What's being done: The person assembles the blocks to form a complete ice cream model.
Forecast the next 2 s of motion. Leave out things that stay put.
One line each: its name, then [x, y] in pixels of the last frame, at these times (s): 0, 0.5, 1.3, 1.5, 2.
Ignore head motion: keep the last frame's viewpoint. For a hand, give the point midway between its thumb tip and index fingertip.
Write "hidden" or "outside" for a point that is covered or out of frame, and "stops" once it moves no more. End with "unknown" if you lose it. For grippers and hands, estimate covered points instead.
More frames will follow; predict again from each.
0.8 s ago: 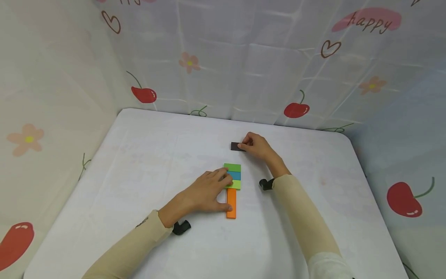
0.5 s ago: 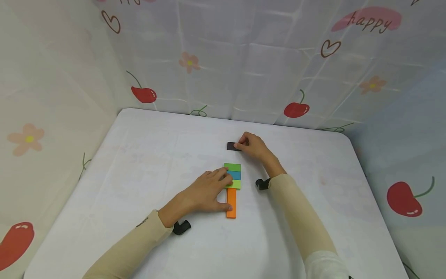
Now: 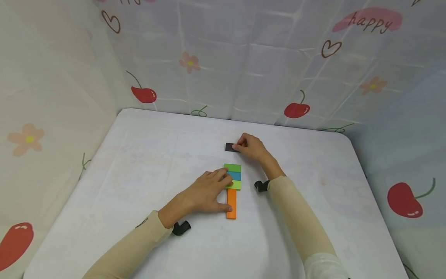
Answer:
black rectangular block: [233, 147] [232, 150] [232, 156] [232, 158] [232, 160]
right hand: [238, 146] [238, 149] [238, 154] [237, 156] [237, 159]

